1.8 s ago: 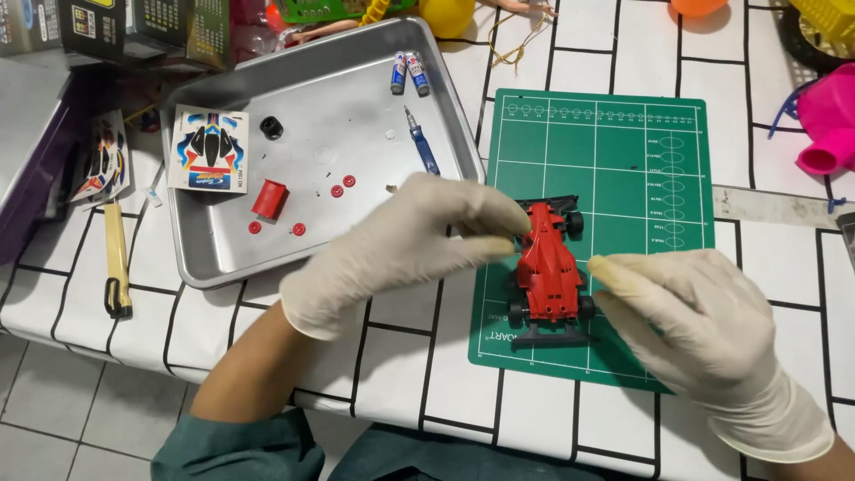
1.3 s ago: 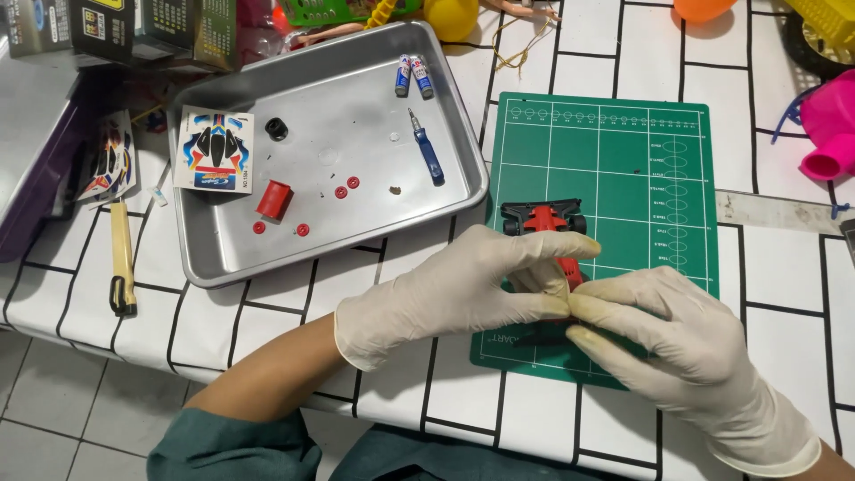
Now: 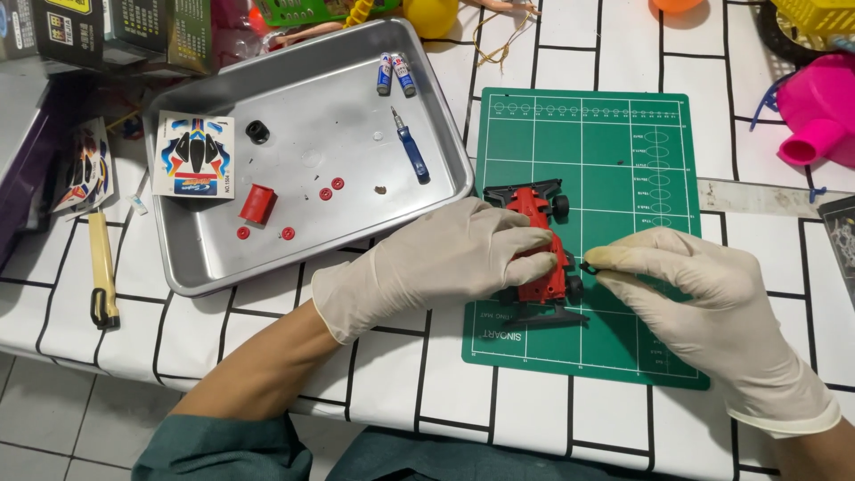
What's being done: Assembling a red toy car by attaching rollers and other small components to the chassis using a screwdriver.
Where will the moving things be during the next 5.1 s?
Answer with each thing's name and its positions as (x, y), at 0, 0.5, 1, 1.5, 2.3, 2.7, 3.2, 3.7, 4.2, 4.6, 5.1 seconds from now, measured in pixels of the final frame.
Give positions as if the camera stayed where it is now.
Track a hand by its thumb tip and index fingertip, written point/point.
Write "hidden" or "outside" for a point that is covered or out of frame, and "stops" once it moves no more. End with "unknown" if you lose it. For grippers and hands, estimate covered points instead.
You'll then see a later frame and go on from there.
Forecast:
red toy car: (536, 254) (534, 237) (536, 226) (539, 222) (542, 232) stops
small black plastic clip: (588, 267) (581, 265) (591, 261) (590, 267) (573, 272) (565, 274) (566, 273) (569, 272) (568, 278) (566, 277) (577, 284)
left hand: (528, 257)/(548, 252) (527, 248)/(555, 231) (549, 242)/(549, 173) (552, 256)/(497, 177) (568, 259)/(469, 188) (567, 253)/(478, 187) (567, 255)/(479, 189) stops
right hand: (599, 283)/(590, 260) (603, 276)/(583, 255) (603, 273)/(582, 242) (601, 277)/(598, 262) (582, 269)/(583, 269) (573, 272)/(578, 275) (575, 272)/(580, 277) (573, 265)/(582, 265) (551, 287)/(589, 268) (559, 269)/(583, 269) (569, 269)/(600, 262)

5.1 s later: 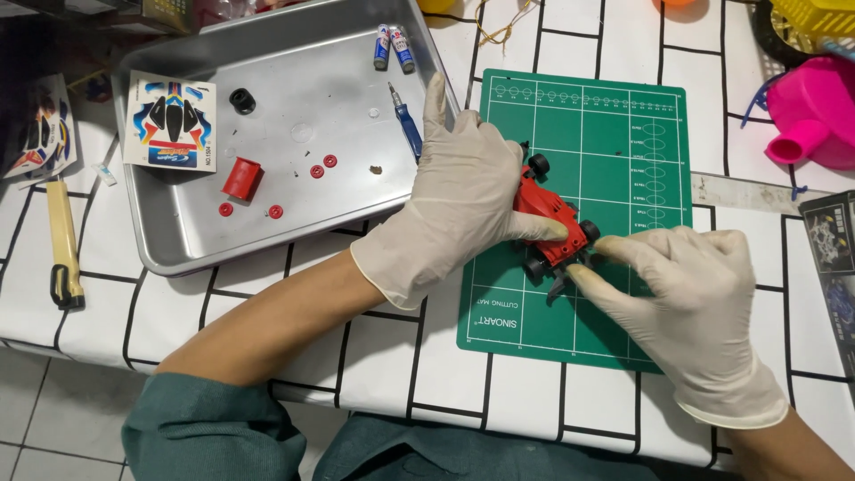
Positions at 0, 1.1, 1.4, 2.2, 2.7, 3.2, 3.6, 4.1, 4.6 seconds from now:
red plastic rear wing: (243, 178) (243, 178) (243, 178) (241, 177) (376, 135) (585, 251) (595, 265) (587, 249) (577, 289)
left hand: (569, 247)/(479, 174) (371, 43)/(395, 43) (290, 101)/(294, 96) (211, 165)/(257, 159) (367, 119)/(399, 113) (564, 274)/(573, 242) (581, 285)/(584, 259) (568, 240)/(589, 212) (579, 260)/(595, 235)
right hand: (572, 256)/(604, 249) (641, 232)/(646, 204) (643, 232)/(645, 205) (642, 232)/(640, 206) (639, 232)/(642, 207) (601, 265)/(633, 238) (617, 259)/(646, 243) (620, 259)/(632, 235) (599, 264)/(591, 264)

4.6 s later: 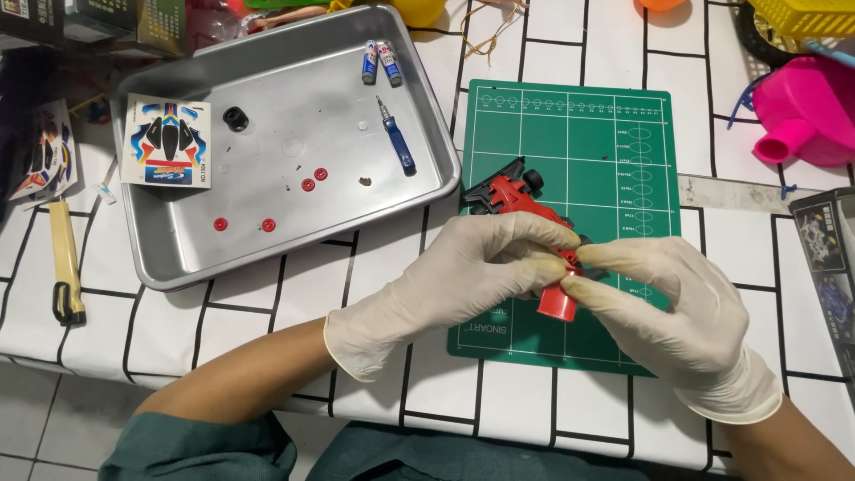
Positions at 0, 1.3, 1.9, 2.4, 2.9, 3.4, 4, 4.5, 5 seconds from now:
red plastic rear wing: (558, 299) (564, 267) (572, 267) (567, 267) (567, 263) (566, 258) (563, 255) (560, 259) (566, 255)
left hand: (559, 271)/(575, 246) (555, 272)/(566, 258) (549, 258)/(566, 261) (547, 261)/(565, 263) (549, 261)/(568, 253) (544, 245)/(561, 247) (541, 248)/(562, 236) (537, 249)/(564, 240) (532, 244)/(568, 242)
right hand: (578, 274)/(568, 275) (606, 255)/(571, 255) (592, 262)/(579, 256) (586, 259)/(574, 257) (590, 258)/(575, 259) (584, 255)/(580, 240) (580, 254)/(577, 241) (589, 246)/(573, 239) (595, 240)/(579, 233)

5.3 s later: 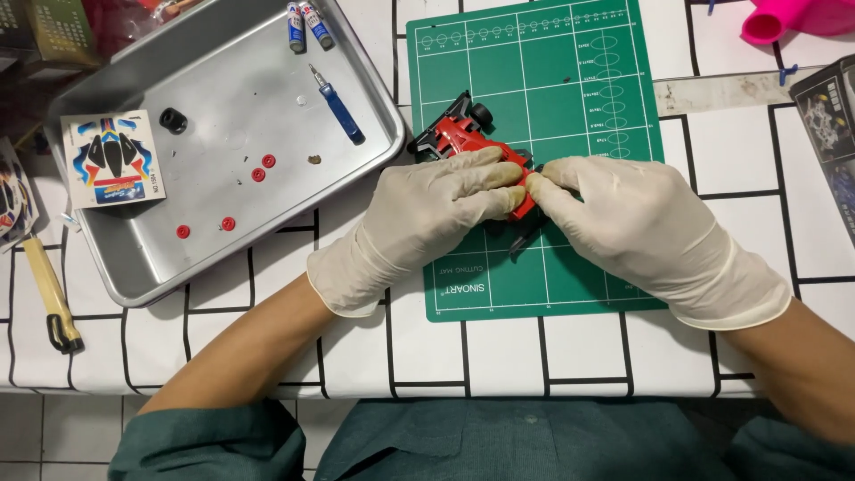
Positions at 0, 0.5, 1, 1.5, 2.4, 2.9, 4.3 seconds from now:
red toy car: (490, 167) (490, 169) (489, 169) (488, 171) (480, 178) (491, 166) (505, 138)
red plastic rear wing: (524, 199) (523, 199) (521, 199) (521, 196) (526, 198) (531, 192) (535, 174)
small red roller: (269, 160) (269, 160) (269, 160) (269, 160) (269, 160) (266, 164) (503, 238)
left hand: (496, 196)/(520, 187) (500, 191)/(520, 191) (501, 196)/(520, 189) (480, 184)/(513, 170) (178, 92)/(173, 102) (244, 180)/(254, 166) (490, 240)/(501, 195)
right hand: (554, 171)/(543, 175) (547, 180)/(534, 177) (546, 180)/(532, 175) (560, 174)/(538, 155) (543, 206)/(527, 162) (549, 204)/(539, 177) (510, 245)/(517, 213)

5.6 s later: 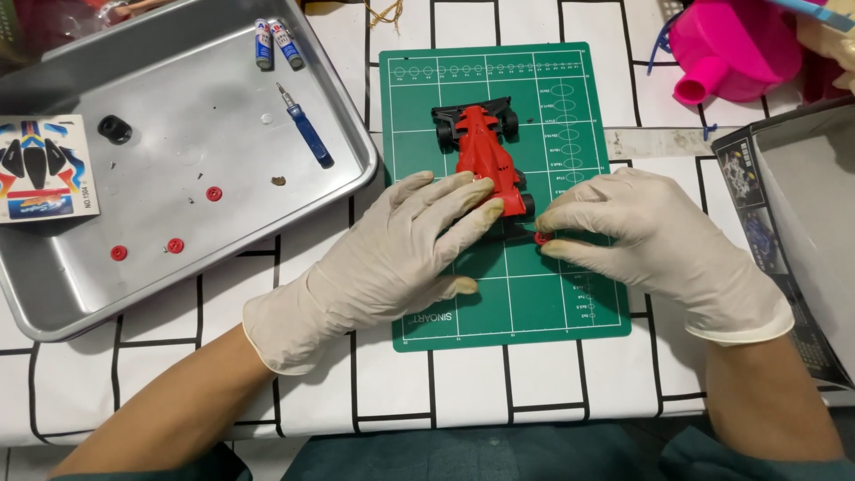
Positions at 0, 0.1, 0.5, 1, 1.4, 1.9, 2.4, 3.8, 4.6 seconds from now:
small red roller: (214, 194) (214, 194) (214, 194) (214, 194) (214, 194) (214, 194) (211, 190) (458, 248) (457, 245)
left hand: (471, 294)/(498, 202) (468, 287)/(494, 199) (467, 282)/(492, 198) (467, 280)/(492, 198) (467, 276)/(492, 199) (463, 277)/(468, 185) (188, 212)/(211, 197) (440, 249)/(461, 188) (425, 239)/(460, 222)
right hand: (544, 247)/(544, 229) (545, 246)/(544, 228) (539, 244)/(540, 226) (540, 243)/(541, 228) (539, 241)/(541, 228) (550, 247)/(557, 215) (555, 218)/(564, 193) (455, 239)/(457, 231) (454, 237)/(457, 230)

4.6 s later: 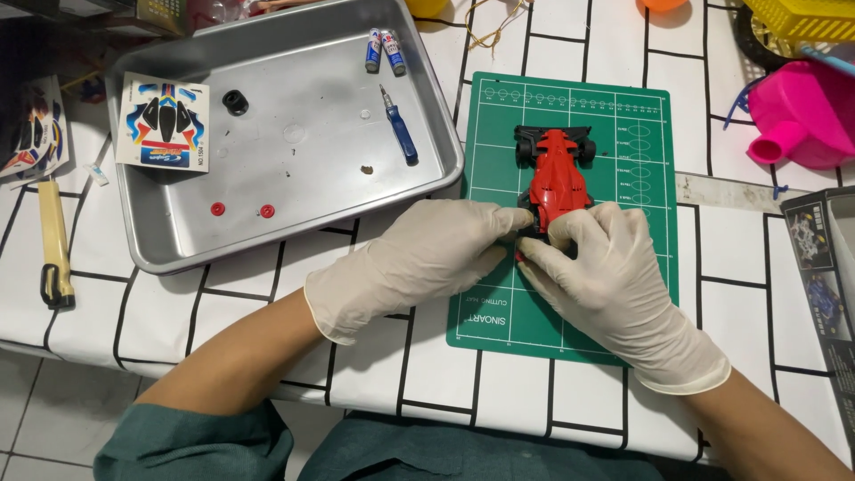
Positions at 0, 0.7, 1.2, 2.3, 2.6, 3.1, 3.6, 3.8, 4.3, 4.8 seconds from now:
small red roller: (267, 211) (267, 211) hidden (594, 123) (613, 110) (592, 134) stops
left hand: (496, 245)/(530, 235) (322, 154)/(323, 154) (253, 224)/(273, 206) (589, 125)/(604, 72) (600, 127)/(605, 75) (586, 222)/(582, 184) (584, 222)/(586, 184) (582, 221)/(585, 183) (586, 222)/(578, 190) (587, 221)/(575, 196)
right hand: (523, 247)/(529, 241) (551, 241)/(561, 227) (586, 219)/(593, 211) (590, 133)/(611, 104) (608, 117)/(623, 94) (591, 144)/(589, 120) (588, 143)/(583, 121) (590, 141)/(582, 124) (603, 134)/(598, 124) (598, 136)/(593, 129)

